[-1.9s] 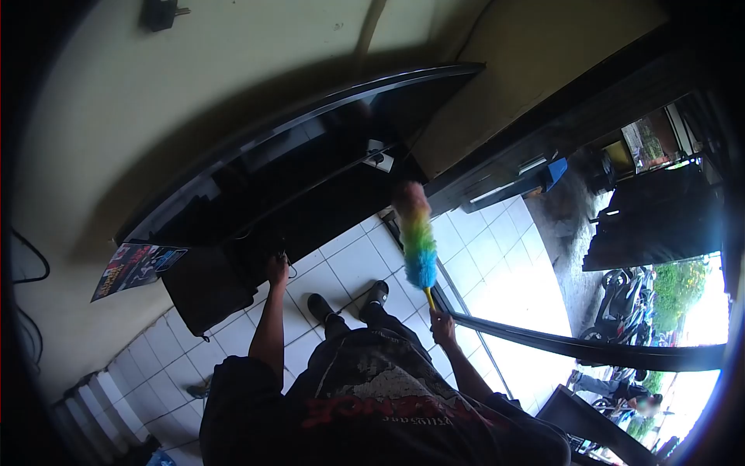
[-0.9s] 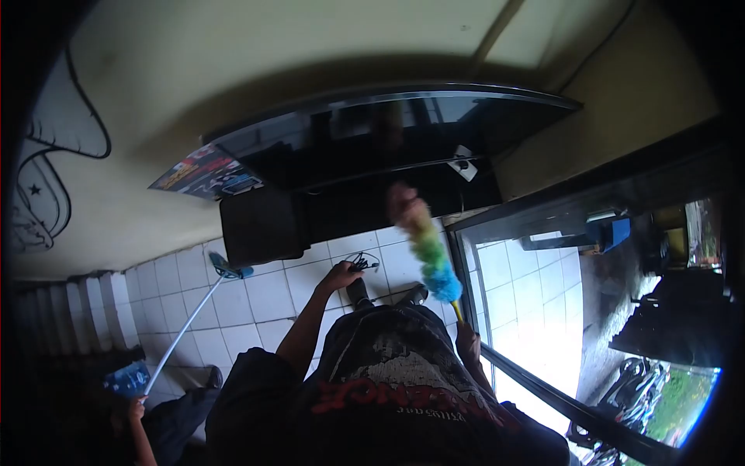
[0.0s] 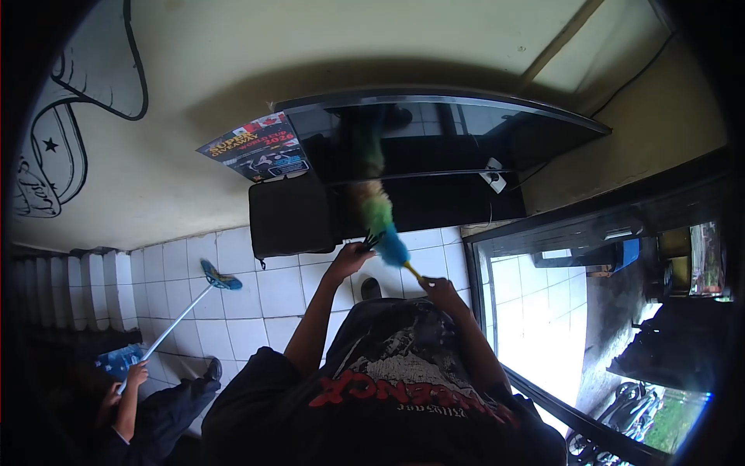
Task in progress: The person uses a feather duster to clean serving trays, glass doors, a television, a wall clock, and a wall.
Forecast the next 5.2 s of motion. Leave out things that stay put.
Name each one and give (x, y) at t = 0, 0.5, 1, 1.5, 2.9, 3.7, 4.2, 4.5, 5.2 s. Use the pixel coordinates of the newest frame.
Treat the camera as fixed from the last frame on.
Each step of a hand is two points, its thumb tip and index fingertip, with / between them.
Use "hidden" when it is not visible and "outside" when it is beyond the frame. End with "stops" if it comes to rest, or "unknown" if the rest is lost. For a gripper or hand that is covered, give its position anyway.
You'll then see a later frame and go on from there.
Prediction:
rainbow feather duster: (380, 221) (468, 259) (450, 222) (447, 223) (524, 223) (514, 204) (538, 206) (515, 213) (567, 209)
coiled black cable: (371, 241) (400, 208) (379, 193) stops
left hand: (375, 253)/(370, 255) (403, 215)/(394, 198) (380, 199)/(378, 181) (380, 217)/(366, 195) (425, 73)/(419, 67) (423, 78)/(411, 82) (422, 77)/(410, 84) (425, 75)/(411, 79) (444, 298)/(439, 294)
right hand: (427, 286)/(426, 281) (502, 332)/(499, 326) (471, 292)/(469, 295) (466, 291)/(463, 290) (523, 309)/(517, 309) (520, 295)/(512, 293) (505, 295)/(496, 287) (495, 309)/(485, 305) (525, 286)/(518, 291)

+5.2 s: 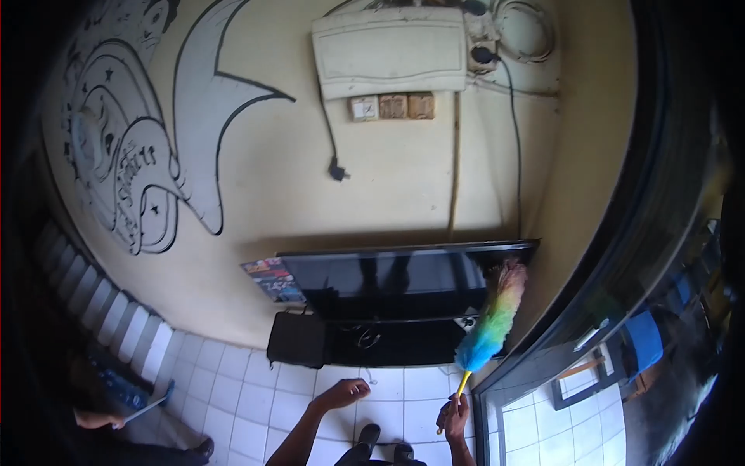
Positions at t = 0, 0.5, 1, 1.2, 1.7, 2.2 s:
rainbow feather duster: (495, 324) (358, 374) (287, 374) (266, 370) (283, 326) (263, 222)
left hand: (368, 392)/(368, 391) (293, 391)/(291, 402) (171, 418)/(180, 428) (96, 429)/(109, 436) (185, 426)/(192, 433) (179, 355)/(183, 362)
right hand: (453, 396)/(449, 401) (373, 436)/(379, 438) (334, 430)/(340, 429) (318, 426)/(323, 426) (316, 400)/(323, 395) (282, 319)/(286, 316)

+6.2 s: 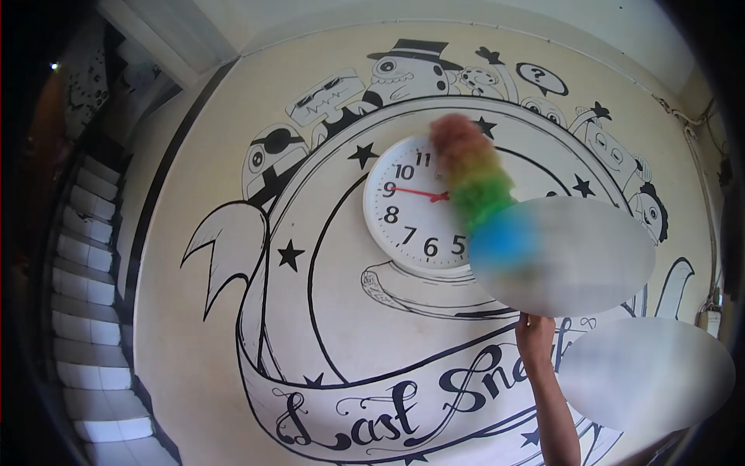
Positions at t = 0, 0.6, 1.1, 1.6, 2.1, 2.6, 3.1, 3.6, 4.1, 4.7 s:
rainbow feather duster: hidden hidden (634, 410) (702, 366) hidden hidden hidden hidden hidden (643, 408)

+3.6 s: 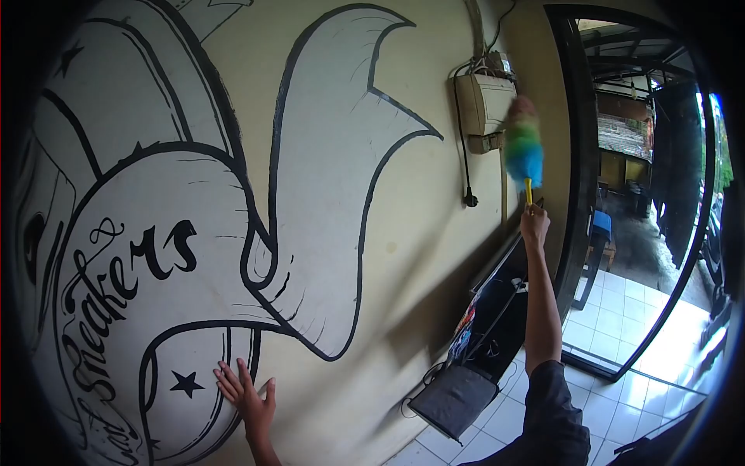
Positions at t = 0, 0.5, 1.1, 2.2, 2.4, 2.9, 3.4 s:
rainbow feather duster: (523, 142) (506, 167) (382, 253) outside outside outside outside
right hand: (529, 204)/(527, 206) (503, 242)/(497, 247) (350, 357)/(343, 358) outside outside outside outside

